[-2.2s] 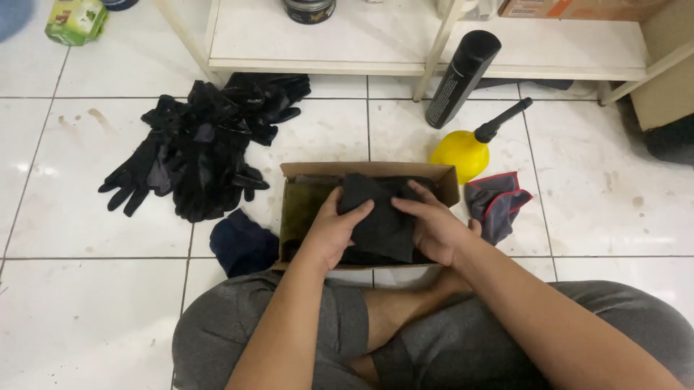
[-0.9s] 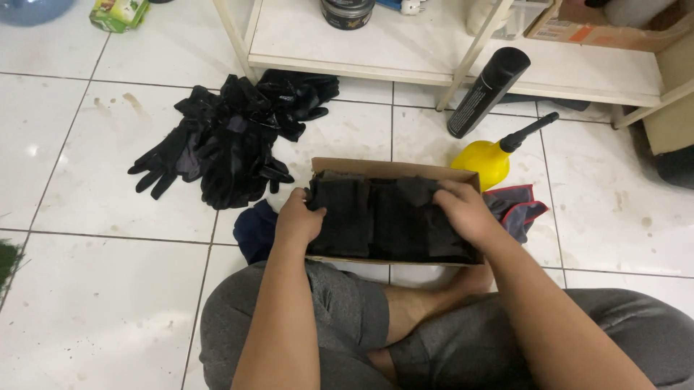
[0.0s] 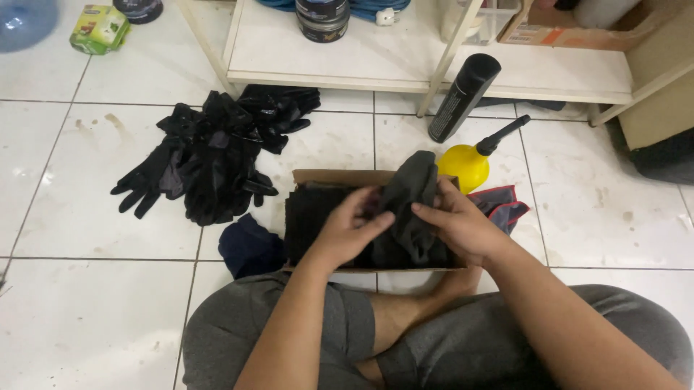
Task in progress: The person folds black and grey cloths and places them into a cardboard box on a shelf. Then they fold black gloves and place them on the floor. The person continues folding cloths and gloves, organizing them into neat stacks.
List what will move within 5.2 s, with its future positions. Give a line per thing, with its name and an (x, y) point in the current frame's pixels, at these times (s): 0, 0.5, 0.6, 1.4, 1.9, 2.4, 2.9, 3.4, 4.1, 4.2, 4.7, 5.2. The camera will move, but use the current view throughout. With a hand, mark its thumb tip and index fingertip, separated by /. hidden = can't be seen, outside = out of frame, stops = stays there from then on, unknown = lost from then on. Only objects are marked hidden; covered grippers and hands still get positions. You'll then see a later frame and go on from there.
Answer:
black cloth: (410, 206) (402, 208) (398, 212) (395, 203) (396, 203) (386, 206) (384, 214) (378, 209) (381, 208) (380, 208) stops
left hand: (395, 221)/(374, 194) (369, 176)/(379, 180) (361, 172)/(376, 196) (349, 196)/(325, 189) (343, 216)/(332, 186) (325, 182)/(321, 181) (381, 239)/(385, 220) (386, 244)/(388, 241) (401, 235)/(400, 230) (399, 238)/(399, 233) stops
right hand: (408, 206)/(408, 181) (439, 176)/(433, 176) (451, 170)/(440, 171) (469, 191)/(479, 163) (465, 219)/(460, 193) (461, 191)/(449, 189) (427, 236)/(422, 199) (434, 201)/(426, 198) (439, 194)/(429, 186) (436, 203)/(429, 189) (439, 209)/(442, 206) (444, 206)/(441, 198)

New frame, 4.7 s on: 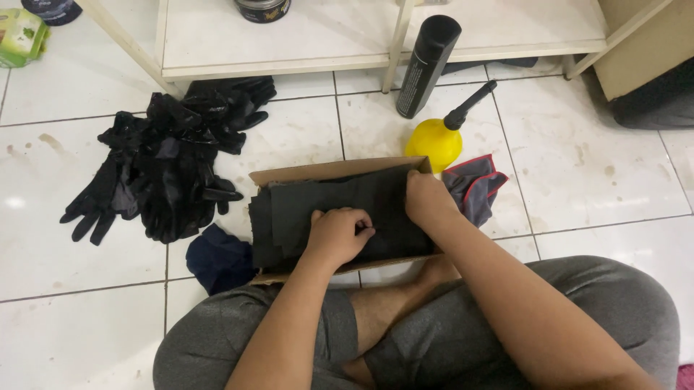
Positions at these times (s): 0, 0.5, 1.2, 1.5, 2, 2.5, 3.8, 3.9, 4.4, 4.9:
black cloth: (345, 202) (344, 201) (343, 201) (344, 214) (343, 215) (345, 214) (365, 206) (360, 196) (359, 200) (364, 203)
left hand: (369, 231)/(371, 226) (370, 233)/(373, 226) (365, 231)/(370, 217) (275, 213)/(265, 209) (290, 226)/(274, 217) (297, 230)/(268, 222) (306, 165)/(338, 209) (328, 170)/(346, 190) (343, 188)/(305, 162) (335, 196)/(334, 190)
right hand: (413, 191)/(415, 186) (416, 188)/(413, 179) (409, 200)/(409, 179) (409, 206)/(409, 176) (417, 198)/(409, 177) (417, 197)/(412, 176) (367, 185)/(355, 181) (372, 177)/(356, 170) (382, 180)/(392, 142) (387, 184)/(376, 173)

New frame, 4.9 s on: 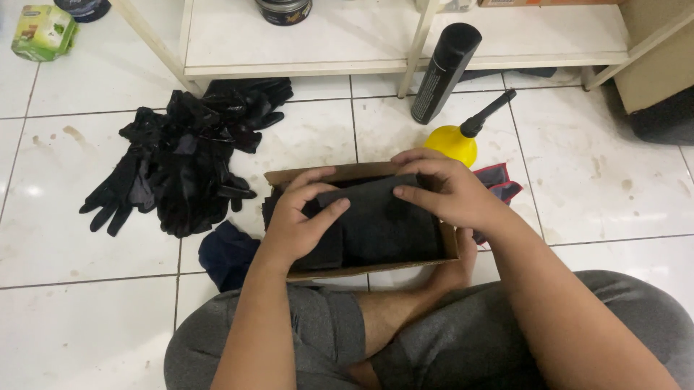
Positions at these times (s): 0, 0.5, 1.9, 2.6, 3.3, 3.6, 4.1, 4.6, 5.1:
black cloth: (375, 208) (373, 209) (310, 224) (282, 222) stops
grey cloth with red trim: (496, 187) (496, 187) (496, 187) (499, 186) (518, 190) (520, 195) (388, 230) (359, 240) (387, 215)
left hand: (347, 200)/(346, 194) (365, 201)/(338, 183) (286, 230)/(250, 198) (495, 240)/(484, 191) (520, 175)/(507, 180) (504, 160)/(500, 149) (351, 183)/(352, 198) (335, 193)/(356, 198) (336, 204)/(348, 184)
right hand: (399, 190)/(390, 178) (385, 182)/(388, 172) (330, 242)/(332, 206) (514, 199)/(525, 175) (516, 168)/(511, 161) (524, 158)/(496, 164) (394, 261)/(390, 202) (386, 232)/(376, 239) (443, 161)/(419, 166)

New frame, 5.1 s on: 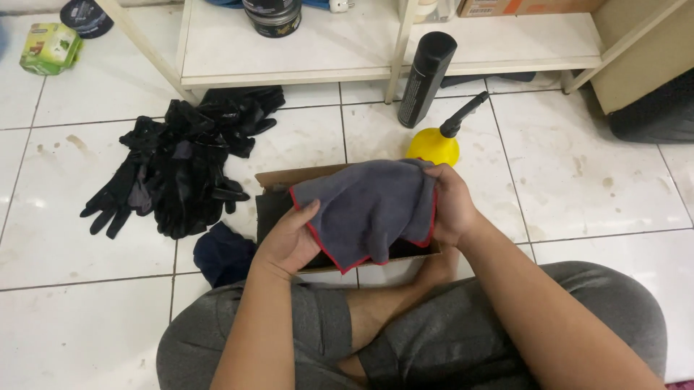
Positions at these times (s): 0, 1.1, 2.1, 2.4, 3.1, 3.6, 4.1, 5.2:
grey cloth with red trim: (369, 211) (334, 211) (316, 209) (315, 209) (320, 206) (332, 209) (347, 186) (378, 205)
left hand: (320, 201)/(333, 183) (291, 223)/(272, 225) (372, 202)/(358, 195) (363, 201)/(363, 202) (365, 199)/(368, 199) (357, 202)/(359, 192) (368, 202)/(370, 184) (351, 195)/(353, 189)
right hand: (418, 158)/(398, 164) (390, 217)/(390, 213) (360, 234)/(353, 226) (356, 229)/(357, 224) (375, 206)/(383, 170) (386, 191)/(386, 180) (409, 168)/(395, 159) (383, 193)/(380, 182)

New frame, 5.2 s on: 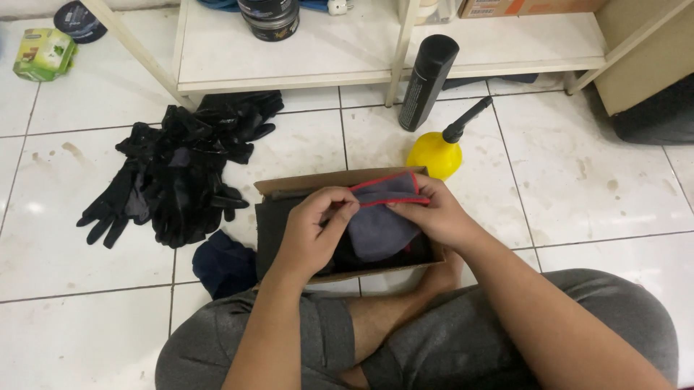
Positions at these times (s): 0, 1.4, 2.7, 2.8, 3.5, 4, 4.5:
grey cloth with red trim: (383, 217) (361, 217) (363, 217) (364, 217) (376, 215) (373, 224) (372, 222)
left hand: (354, 206)/(356, 199) (364, 239)/(307, 177) (353, 207)/(345, 195) (356, 206)/(345, 195) (368, 219)/(348, 199) (364, 243)/(341, 207) (361, 244)/(353, 221)
right hand: (387, 203)/(383, 191) (380, 239)/(394, 167) (370, 211)/(386, 181) (372, 224)/(387, 177) (387, 215)/(397, 173) (397, 242)/(390, 205) (385, 247)/(375, 224)

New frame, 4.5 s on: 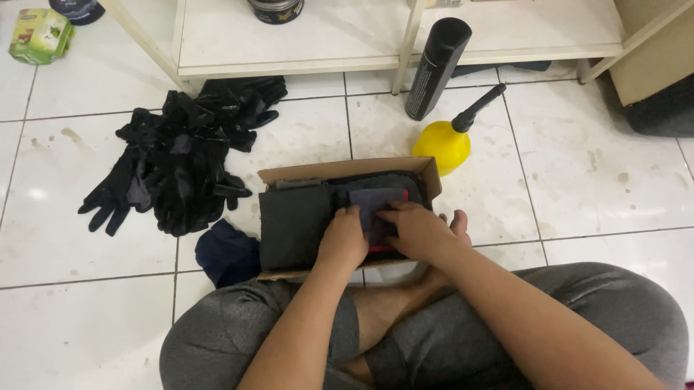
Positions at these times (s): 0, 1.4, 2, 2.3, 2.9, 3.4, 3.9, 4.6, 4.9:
open cardboard box: (348, 218) (344, 211) (343, 212) (376, 229) (584, 222) outside (677, 71) (602, 20) outside
left hand: (364, 235)/(356, 212) (297, 215)/(267, 221) (289, 225)/(253, 216) (302, 241)/(271, 222) (486, 273)/(416, 197) (604, 194)/(538, 146) (567, 94)/(518, 75) (513, 50)/(490, 51) (539, 14)/(496, 28)
right hand: (388, 239)/(379, 215) (442, 175)/(423, 184) (439, 189)/(432, 177) (490, 215)/(474, 190) outside/(663, 200) outside outside (678, 63)/(669, 59) outside/(691, 16)

